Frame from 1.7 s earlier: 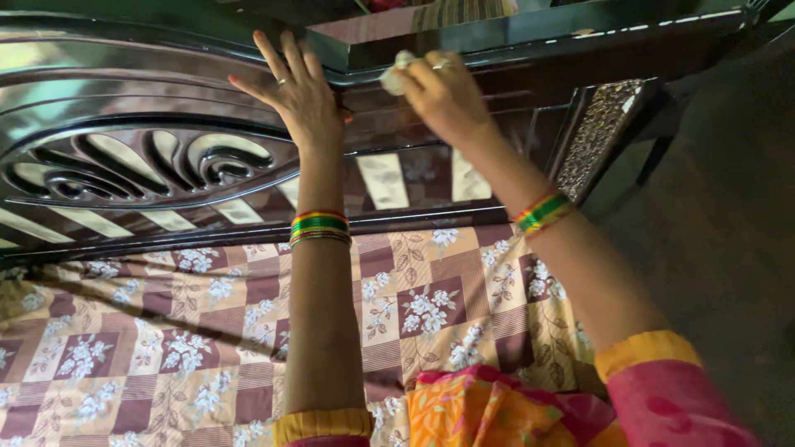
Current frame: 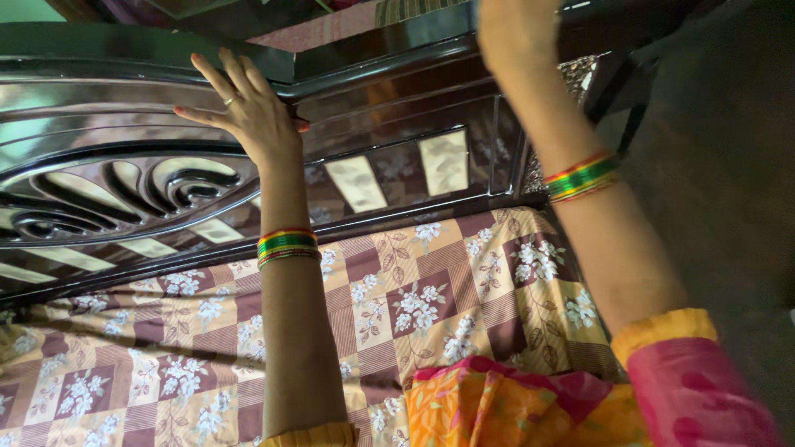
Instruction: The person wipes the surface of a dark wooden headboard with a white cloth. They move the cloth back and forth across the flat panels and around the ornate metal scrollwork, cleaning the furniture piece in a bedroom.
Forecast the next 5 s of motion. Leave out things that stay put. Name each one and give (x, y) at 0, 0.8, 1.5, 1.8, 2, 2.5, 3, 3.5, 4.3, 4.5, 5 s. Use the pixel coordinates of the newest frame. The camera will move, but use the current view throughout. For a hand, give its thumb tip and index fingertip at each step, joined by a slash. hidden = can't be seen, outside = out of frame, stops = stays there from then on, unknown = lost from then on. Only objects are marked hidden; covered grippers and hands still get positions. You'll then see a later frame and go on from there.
small white cleaning cloth: hidden (285, 55) (307, 62) (479, 13) outside (340, 51) (353, 46) (365, 41) (326, 57) (332, 55) (314, 92)
left hand: (258, 93)/(233, 61) (292, 107)/(242, 59) (281, 107)/(233, 54) (257, 90)/(233, 58) (254, 91)/(230, 56) (285, 106)/(232, 57) (262, 102)/(238, 69) (267, 91)/(244, 57) (300, 118)/(250, 59) (314, 124)/(256, 56) (325, 102)/(263, 54)
right hand: (501, 2)/(496, 5) (304, 56)/(300, 53) (321, 72)/(318, 69) (494, 30)/(489, 29) (554, 14)/(547, 11) (336, 63)/(344, 60) outside (299, 91)/(329, 74) (331, 104)/(303, 76) (325, 95)/(313, 80) (321, 80)/(311, 67)

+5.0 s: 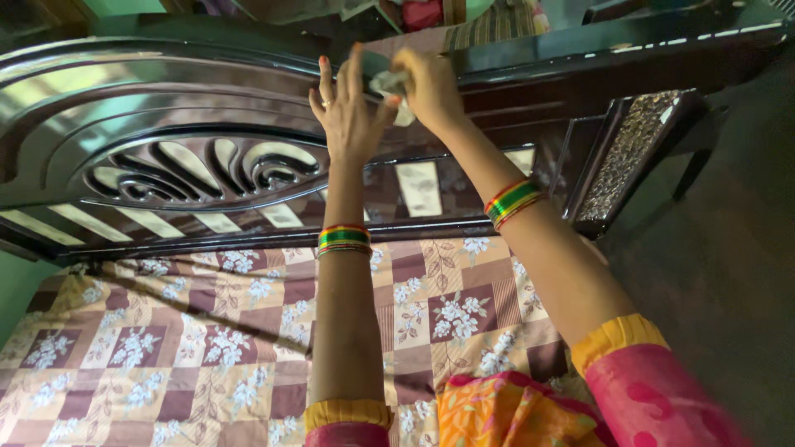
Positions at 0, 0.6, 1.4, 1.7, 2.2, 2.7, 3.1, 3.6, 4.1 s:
small white cleaning cloth: (393, 89) (301, 72) (313, 63) (376, 79) (233, 43) (296, 52) (285, 53) (242, 68) (209, 80)
left hand: (404, 100)/(357, 48) (297, 82)/(277, 52) (326, 75)/(331, 56) (376, 102)/(385, 79) (234, 50)/(241, 48) (296, 70)/(298, 60) (286, 73)/(297, 58) (135, 43)/(148, 51) (228, 83)/(212, 76)
right hand: (401, 79)/(396, 66) (395, 104)/(417, 50) (403, 102)/(418, 53) (404, 104)/(417, 53) (407, 105)/(419, 56) (404, 106)/(421, 58) (409, 109)/(422, 60) (407, 112)/(422, 63) (406, 105)/(421, 61)

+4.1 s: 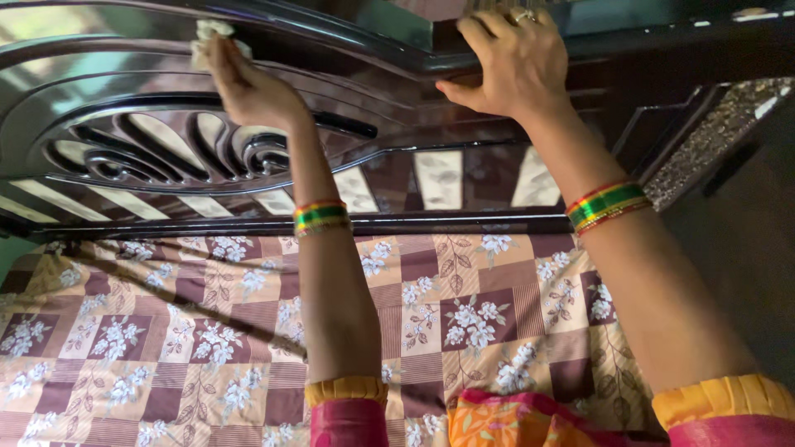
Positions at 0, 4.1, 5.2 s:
small white cleaning cloth: (214, 42) (453, 151) (728, 75)
left hand: (236, 48)/(218, 38) (479, 180)/(456, 154) (460, 65)/(467, 6)

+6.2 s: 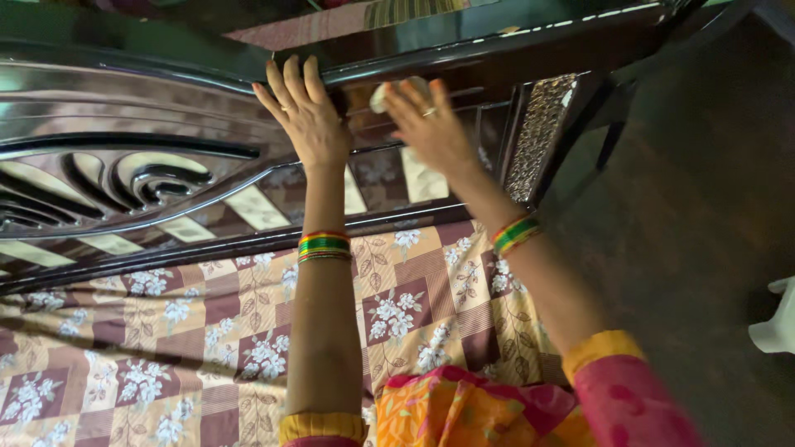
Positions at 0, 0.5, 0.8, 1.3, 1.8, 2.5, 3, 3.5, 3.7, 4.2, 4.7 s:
small white cleaning cloth: (390, 94) (599, 57) (547, 12) (493, 18) (414, 30) (550, 5) outside outside (453, 10) (268, 73) (190, 53)
left hand: (344, 103)/(306, 56) (349, 102)/(316, 56) (338, 97)/(307, 57) (333, 101)/(305, 61) (326, 94)/(303, 53) (308, 91)/(293, 52) (337, 102)/(299, 48) (332, 116)/(289, 77) (349, 121)/(299, 77) (287, 147)/(265, 93) (171, 106)/(112, 35)
right hand: (393, 136)/(389, 96) (583, 90)/(596, 53) (553, 24)/outside (496, 37)/(499, 37) (411, 43)/(417, 40) (554, 13)/(553, 21) outside outside (463, 28)/(456, 11) (284, 123)/(273, 73) (240, 119)/(188, 40)

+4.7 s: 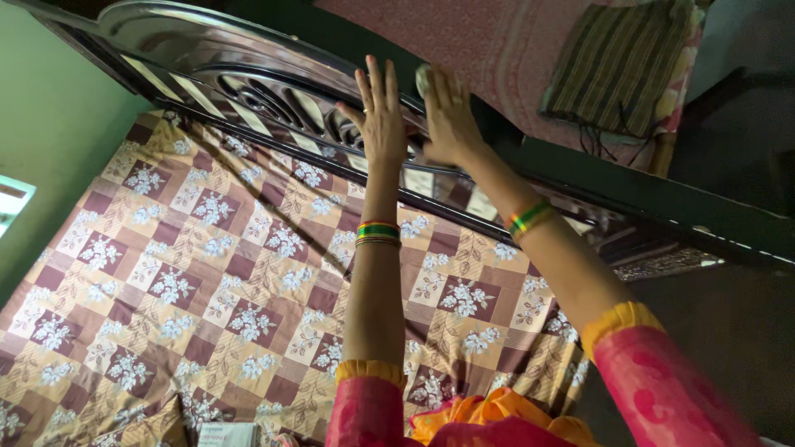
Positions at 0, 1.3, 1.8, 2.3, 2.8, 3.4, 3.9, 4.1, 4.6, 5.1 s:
small white cleaning cloth: (425, 79) (360, 39) (338, 18) (376, 64) (377, 62) (395, 84) (307, 68) (386, 118) hidden hidden
left hand: (391, 116)/(384, 60) (384, 53)/(357, 25) (377, 47)/(332, 3) (408, 114)/(372, 54) (438, 136)/(401, 66) (456, 151)/(412, 82) (349, 73)/(312, 71) (420, 132)/(369, 109) (360, 82)/(310, 70) (356, 92)/(338, 76)
right hand: (429, 141)/(430, 73) (420, 117)/(436, 70) (421, 119)/(443, 72) (422, 118)/(443, 76) (418, 129)/(417, 87) (413, 122)/(421, 72) (409, 130)/(422, 75) (409, 129)/(420, 77) (412, 134)/(418, 79) (406, 131)/(412, 78)

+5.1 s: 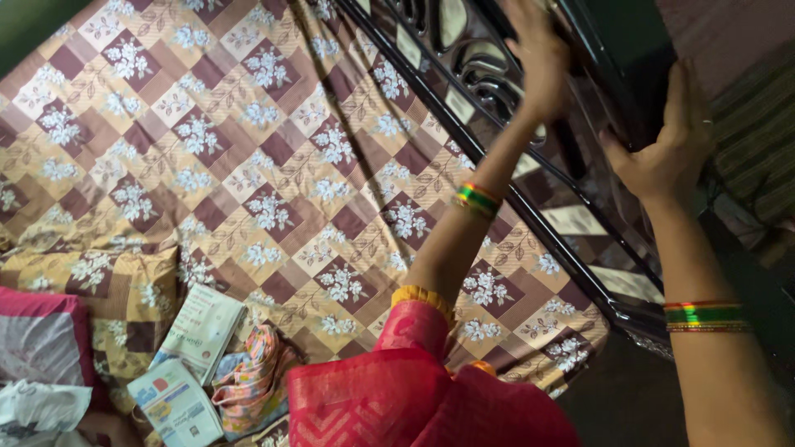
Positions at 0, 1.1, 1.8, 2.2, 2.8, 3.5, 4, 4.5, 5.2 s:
small white cleaning cloth: hidden hidden (502, 24) outside (575, 144) (486, 54) (481, 57) (452, 73) (487, 64)
left hand: (552, 34)/outside outside (521, 68)/(516, 47) (518, 51)/(479, 2) (567, 207)/(558, 162) (554, 91)/(498, 52) (520, 94)/(496, 60) (455, 67)/(457, 69) (504, 73)/(497, 63)
right hand: (610, 132)/(679, 69) (602, 138)/(676, 74) (611, 135)/(684, 70) (609, 140)/(683, 72) (611, 136)/(684, 69) (604, 139)/(676, 71) (602, 134)/(673, 65) (595, 134)/(663, 65) (613, 123)/(686, 53)

